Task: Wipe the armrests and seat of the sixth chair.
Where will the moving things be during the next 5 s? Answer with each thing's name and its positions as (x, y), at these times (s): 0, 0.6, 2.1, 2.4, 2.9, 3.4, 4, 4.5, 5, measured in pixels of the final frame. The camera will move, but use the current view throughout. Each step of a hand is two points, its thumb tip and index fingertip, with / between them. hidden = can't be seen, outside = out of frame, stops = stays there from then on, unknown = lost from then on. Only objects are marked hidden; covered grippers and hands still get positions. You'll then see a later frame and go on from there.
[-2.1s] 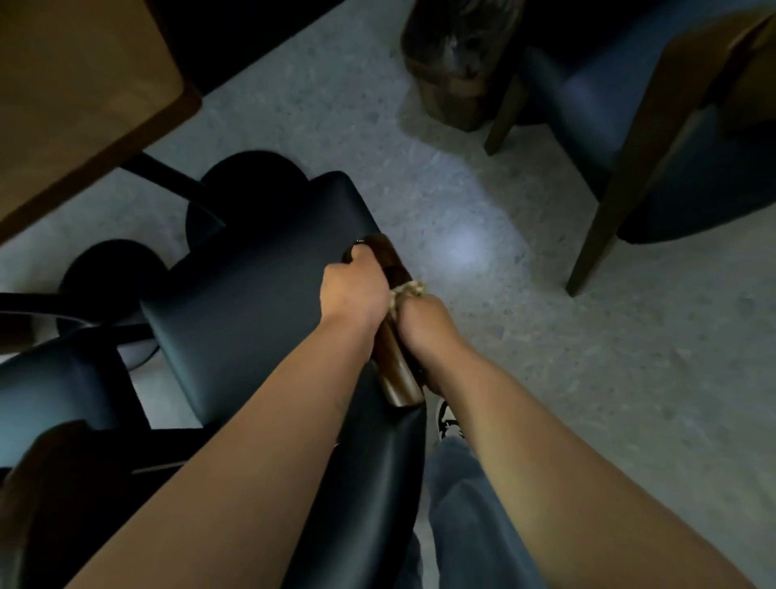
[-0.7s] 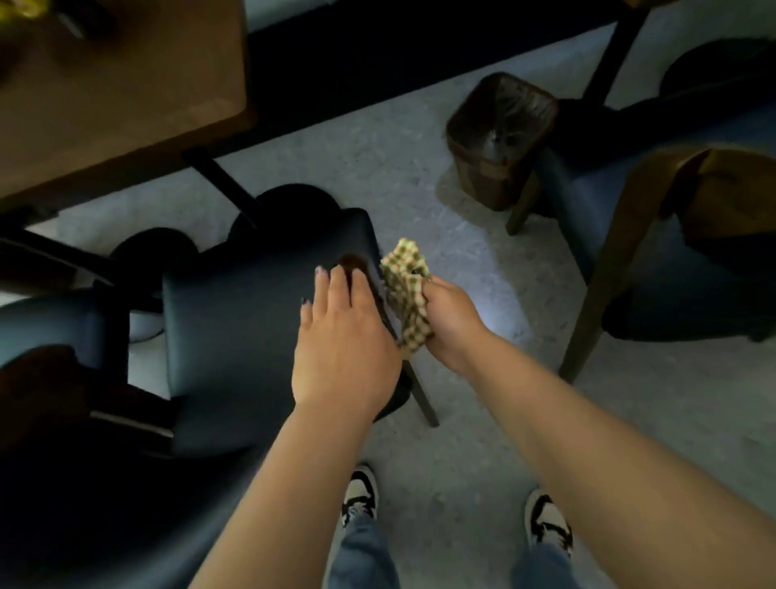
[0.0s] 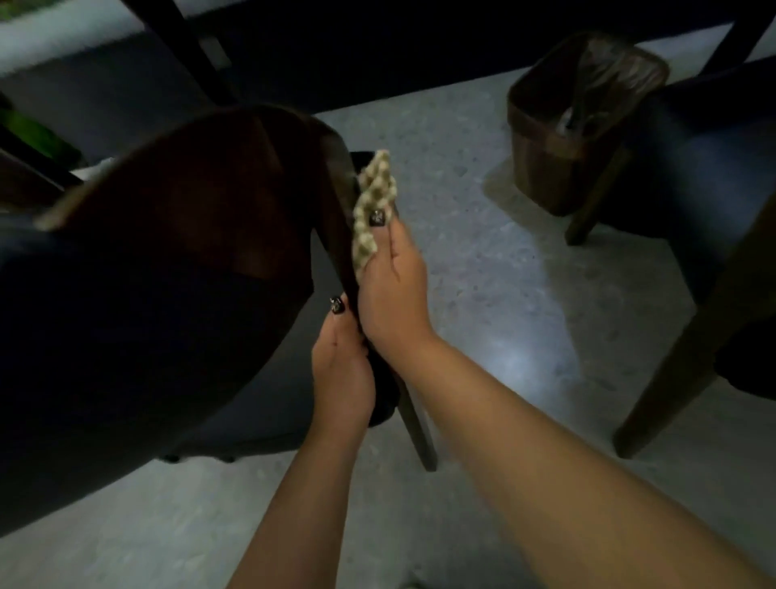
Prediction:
beige checkered cloth: (375, 204) (366, 196) (348, 261) (369, 312) (399, 278) (383, 356) (328, 387) (98, 397) (89, 389)
left hand: (343, 309)/(364, 300) (321, 337)/(354, 316) (306, 325)/(327, 310) (302, 333)/(318, 319) (344, 341)/(332, 304) (320, 335)/(338, 316) (164, 441)/(160, 421) (101, 422)/(106, 417) (104, 417)/(130, 390)
right hand: (377, 224)/(359, 202) (369, 216)/(344, 208) (349, 297)/(344, 281) (382, 359)/(381, 335) (400, 301)/(383, 284) (397, 379)/(383, 343) (319, 406)/(303, 383) (87, 411)/(90, 401) (84, 413)/(78, 387)

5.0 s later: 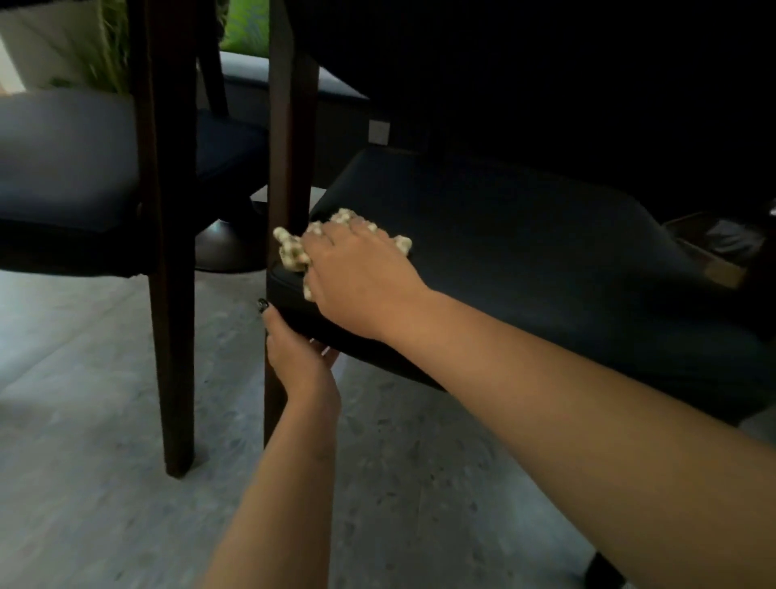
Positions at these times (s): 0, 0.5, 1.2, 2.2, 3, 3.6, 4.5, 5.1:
beige checkered cloth: (333, 240) (360, 270) (338, 268) (570, 332) (751, 357) (404, 336) (307, 277) (424, 338)
left hand: (275, 305)/(303, 296) (319, 309)/(366, 310) (318, 309)/(367, 305) (415, 300)/(422, 316) (439, 308)/(440, 321) (302, 334)/(383, 339) (247, 379)/(308, 370) (355, 337)/(388, 340)
right hand: (312, 264)/(309, 236) (371, 281)/(347, 254) (340, 299)/(318, 280) (603, 363)/(542, 323) outside/(748, 333) (396, 376)/(371, 353) (306, 347)/(297, 322) (433, 389)/(423, 381)

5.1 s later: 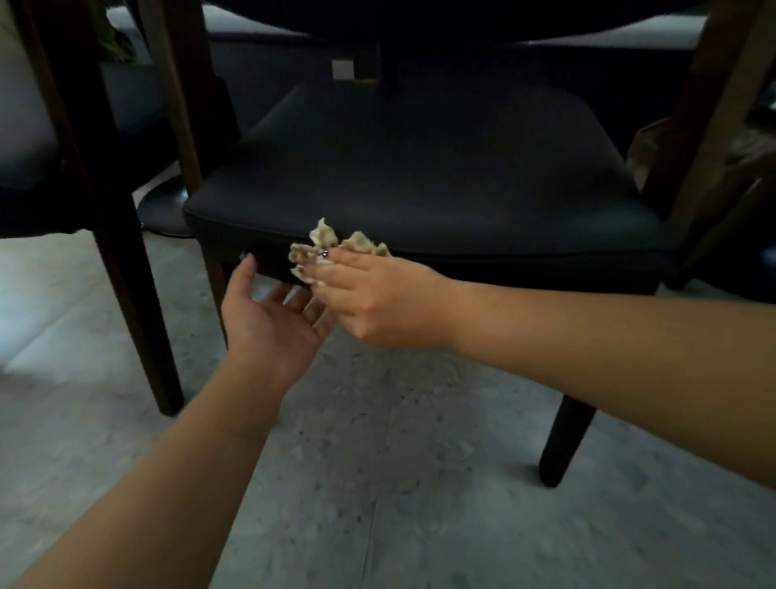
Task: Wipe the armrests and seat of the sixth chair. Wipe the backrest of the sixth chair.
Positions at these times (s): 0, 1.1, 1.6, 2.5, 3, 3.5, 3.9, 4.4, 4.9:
beige checkered cloth: (333, 251) (631, 223) (280, 212) hidden outside outside outside hidden outside
left hand: (262, 255)/(309, 261) (323, 133)/(284, 166) (174, 111)/(152, 87) outside outside (180, 11)/outside (153, 24)/outside outside (259, 25)/outside
right hand: (345, 297)/(341, 293) (649, 242)/(625, 200) (267, 225)/(232, 208) unknown

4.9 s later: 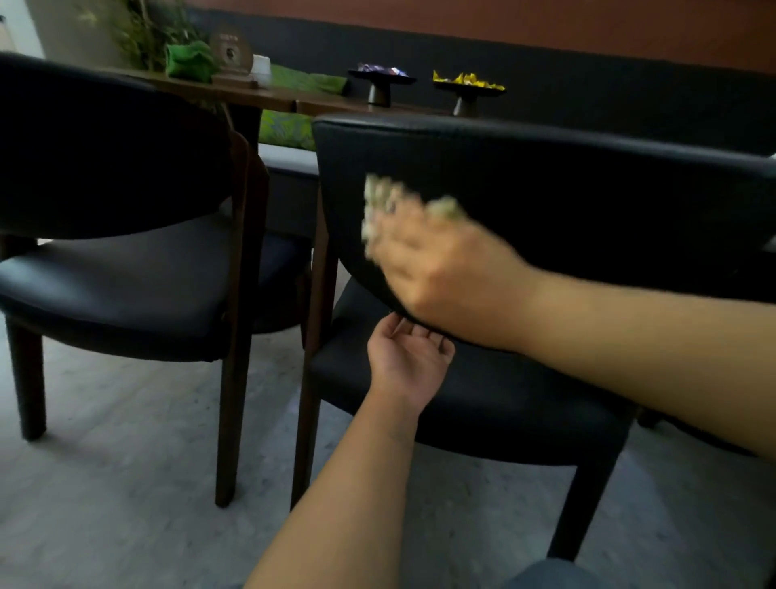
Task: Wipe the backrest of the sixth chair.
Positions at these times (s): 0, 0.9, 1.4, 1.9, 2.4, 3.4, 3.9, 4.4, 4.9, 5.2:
beige checkered cloth: (396, 209) (470, 210) (483, 257) (475, 307) (622, 137) (705, 302) (721, 279) (504, 345) (661, 203) (494, 295)
left hand: (407, 313)/(429, 294) (406, 307)/(430, 293) (405, 312)/(424, 292) (403, 276)/(345, 175) (437, 230)/(434, 98) (493, 226)/(540, 133) (494, 223)/(549, 130) (495, 223)/(552, 126) (473, 235)/(492, 109) (474, 230)/(489, 109)
right hand: (405, 249)/(390, 233) (480, 247)/(451, 230) (494, 289)/(472, 270) (471, 332)/(451, 301) (582, 199)/(586, 158) (684, 314)/(701, 285) (675, 315)/(724, 277) (515, 335)/(512, 319) (605, 242)/(634, 189) (497, 327)/(480, 298)

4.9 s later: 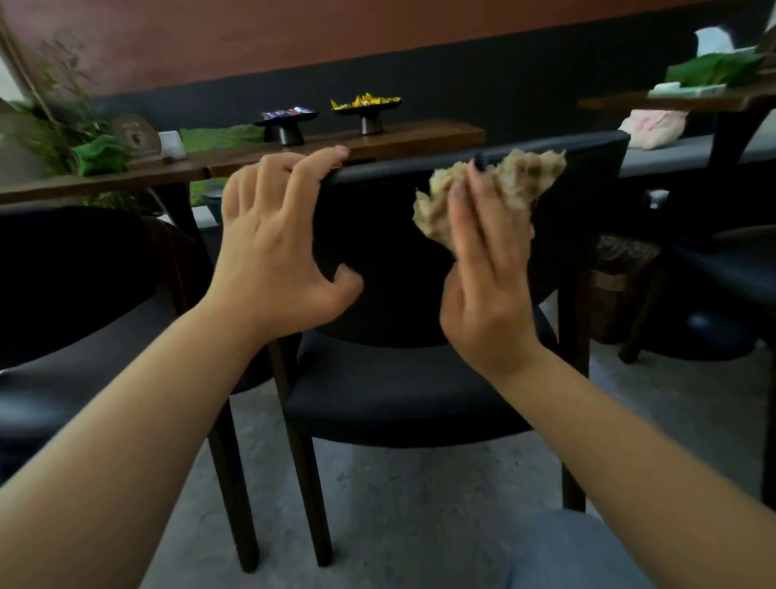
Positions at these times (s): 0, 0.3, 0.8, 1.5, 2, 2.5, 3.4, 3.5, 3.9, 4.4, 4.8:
beige checkered cloth: (487, 197) (401, 304) (483, 202) (580, 227) (575, 265) (634, 205) (573, 180) (622, 127) (410, 339) (385, 310) (365, 268)
left hand: (351, 265)/(332, 156) (350, 261)/(330, 157) (352, 257)/(325, 161) (365, 257)/(327, 160) (377, 254)/(352, 155) (376, 260)/(349, 156) (374, 263)/(351, 153) (375, 261)/(352, 152) (347, 269)/(337, 154) (287, 256)/(283, 165) (284, 249)/(281, 172)
right hand: (460, 239)/(462, 192) (414, 331)/(389, 311) (469, 240)/(462, 208) (551, 266)/(594, 217) (568, 269)/(586, 246) (652, 168)/(642, 177) (557, 207)/(587, 157) (625, 157)/(641, 116) (407, 356)/(380, 336) (395, 330)/(371, 319) (370, 301)/(347, 286)

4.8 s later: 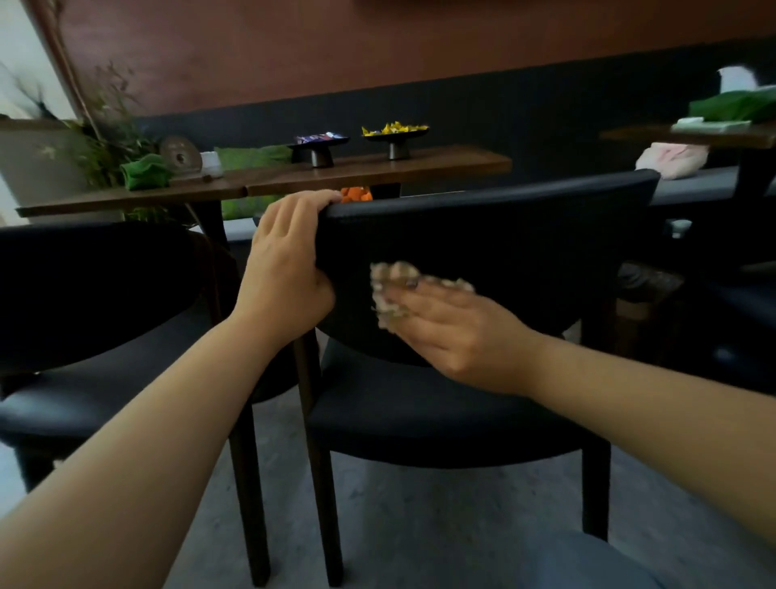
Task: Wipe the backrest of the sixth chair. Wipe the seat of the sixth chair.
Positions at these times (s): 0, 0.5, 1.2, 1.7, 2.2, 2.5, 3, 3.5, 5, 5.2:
beige checkered cloth: (406, 289) (460, 175) (428, 210) (434, 220) (426, 212) (416, 189) (409, 218) (374, 299) (445, 285) (385, 307)
left hand: (330, 268)/(333, 199) (348, 182)/(364, 189) (364, 208)/(360, 202) (375, 193)/(371, 186) (404, 188)/(415, 216) (407, 182)/(408, 207) (353, 238)/(358, 232) (357, 292)/(349, 299) (342, 337)/(344, 305) (351, 327)/(354, 296)
right hand: (409, 320)/(388, 305) (455, 175)/(451, 173) (432, 205)/(422, 191) (438, 212)/(424, 214) (439, 214)/(433, 201) (430, 169)/(422, 164) (423, 207)/(423, 209) (377, 299)/(383, 297) (445, 291)/(445, 288) (390, 317)/(389, 307)

